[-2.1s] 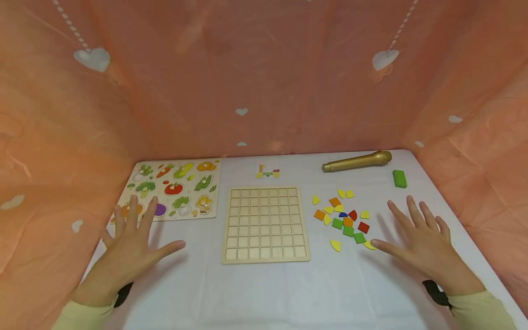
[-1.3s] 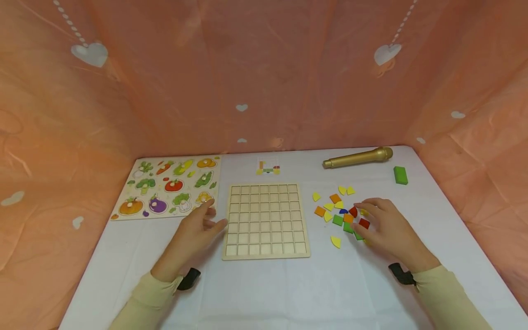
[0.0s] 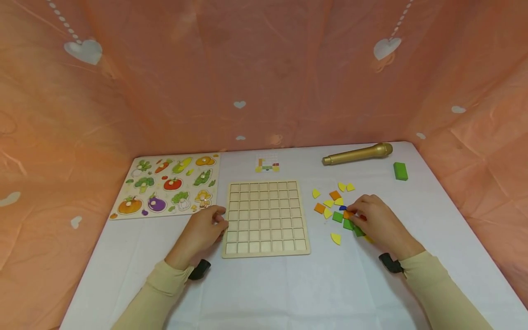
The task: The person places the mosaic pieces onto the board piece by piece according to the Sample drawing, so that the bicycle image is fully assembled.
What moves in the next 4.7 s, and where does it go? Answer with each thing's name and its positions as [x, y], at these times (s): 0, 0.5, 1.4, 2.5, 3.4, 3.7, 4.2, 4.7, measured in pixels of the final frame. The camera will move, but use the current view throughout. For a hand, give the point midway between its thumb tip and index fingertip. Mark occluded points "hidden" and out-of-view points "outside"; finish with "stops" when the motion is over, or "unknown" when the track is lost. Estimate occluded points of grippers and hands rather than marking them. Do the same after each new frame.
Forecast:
orange square tile: [347, 214] [348, 214] [350, 216] [282, 201] [244, 205] stops
right hand: [346, 217] [346, 218] [347, 219] [278, 201] [240, 205] stops

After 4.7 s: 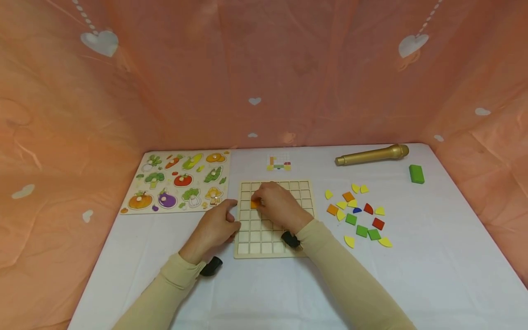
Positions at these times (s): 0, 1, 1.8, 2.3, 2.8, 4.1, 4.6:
orange square tile: [348, 196] [348, 196] [348, 194] [349, 195] [348, 195] [339, 195] [291, 204]
right hand: [251, 204] [251, 204] [335, 193] [344, 198] [345, 197] [336, 197] [286, 205]

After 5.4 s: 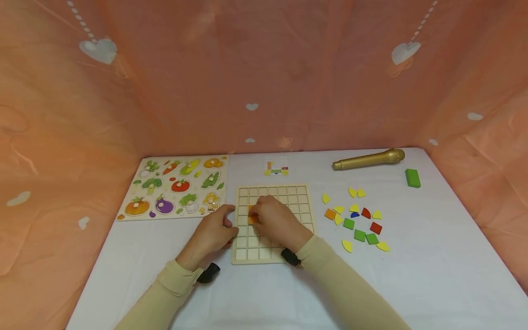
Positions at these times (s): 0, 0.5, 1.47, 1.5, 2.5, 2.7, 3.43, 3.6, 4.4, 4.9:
right hand: [249, 220] [248, 219] [248, 220] [248, 220] [248, 219] [248, 220] [278, 214] [297, 214] [327, 216] [326, 215]

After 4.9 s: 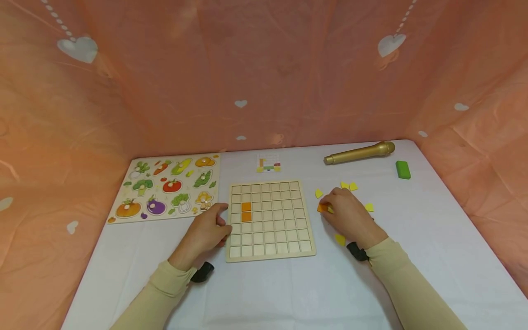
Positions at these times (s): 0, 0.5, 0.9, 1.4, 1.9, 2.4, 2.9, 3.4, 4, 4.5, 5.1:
orange square tile: [322, 208] [319, 207] [301, 205] [264, 211] [246, 224] stops
right hand: [319, 211] [316, 210] [298, 207] [261, 213] [244, 225] [242, 227] [243, 228] [243, 228] [243, 228] [244, 227] [278, 211]

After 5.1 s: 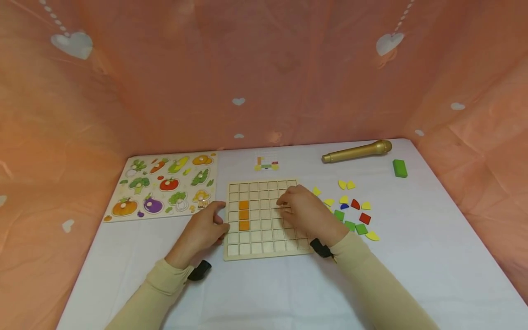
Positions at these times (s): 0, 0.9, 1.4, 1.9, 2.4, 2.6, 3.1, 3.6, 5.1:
yellow quarter-circle tile: [329, 202] [329, 202] [329, 201] [327, 202] [327, 201] [321, 200] [276, 199] [252, 202] [253, 203]
right hand: [276, 210] [324, 203] [324, 204] [323, 204] [322, 203] [317, 202] [272, 201] [248, 204] [249, 204]

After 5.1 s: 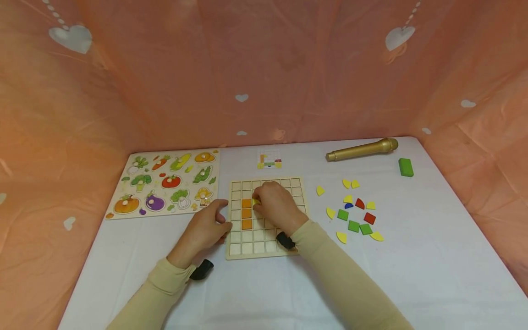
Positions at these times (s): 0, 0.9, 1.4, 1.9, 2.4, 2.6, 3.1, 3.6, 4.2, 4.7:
yellow quarter-circle tile: [319, 191] [319, 191] [319, 191] [319, 191] [319, 191] [320, 191] [320, 190] [320, 193] [306, 198] [258, 218]
right hand: [252, 203] [252, 204] [252, 204] [255, 199] [271, 198] [288, 195] [316, 192] [317, 193] [307, 203] [256, 220]

